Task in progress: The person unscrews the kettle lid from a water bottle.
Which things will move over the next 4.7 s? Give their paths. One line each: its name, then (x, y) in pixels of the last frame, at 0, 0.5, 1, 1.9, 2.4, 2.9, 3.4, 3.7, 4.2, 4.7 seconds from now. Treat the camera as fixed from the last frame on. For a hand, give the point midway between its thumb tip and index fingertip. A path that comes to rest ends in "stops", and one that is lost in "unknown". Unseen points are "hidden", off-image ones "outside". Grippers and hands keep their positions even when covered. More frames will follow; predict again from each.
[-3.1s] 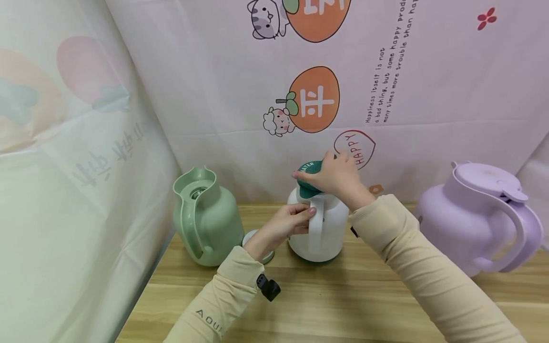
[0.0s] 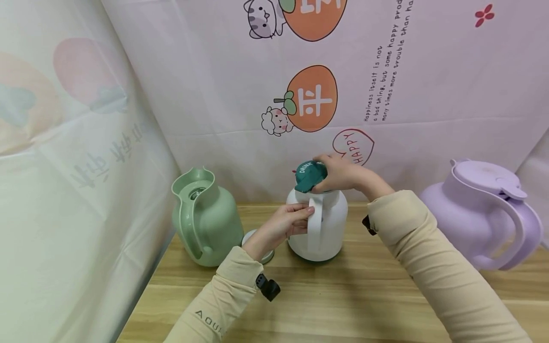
teal and white kettle lid: (311, 174) (313, 175) (313, 174) (311, 172) (321, 159) (346, 162) (370, 179) (377, 190) (378, 212) (369, 220)
white thermos kettle: (317, 226) (317, 225) (317, 225) (317, 225) (317, 224) (318, 223) (317, 223) (318, 223) (318, 222) (311, 216)
right hand: (318, 174) (318, 163) (319, 168) (315, 171) (324, 155) (352, 150) (381, 167) (387, 178) (388, 199) (380, 207)

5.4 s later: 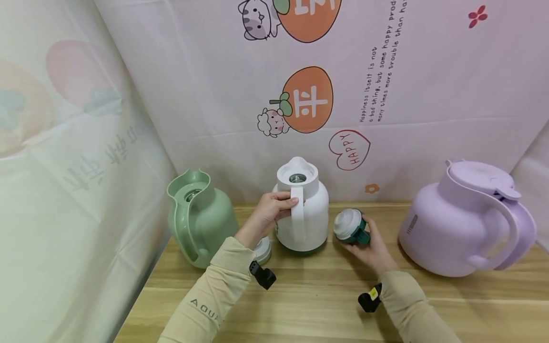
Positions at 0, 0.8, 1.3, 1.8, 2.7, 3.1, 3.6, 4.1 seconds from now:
teal and white kettle lid: (351, 227) (347, 232) (345, 232) (345, 233) (351, 239) stops
left hand: (305, 198) (308, 199) (304, 195) (299, 196) (288, 193) (293, 192) (319, 202) (366, 229)
right hand: (362, 216) (361, 222) (357, 229) (367, 235) (368, 236) (375, 219) (385, 194) (435, 175)

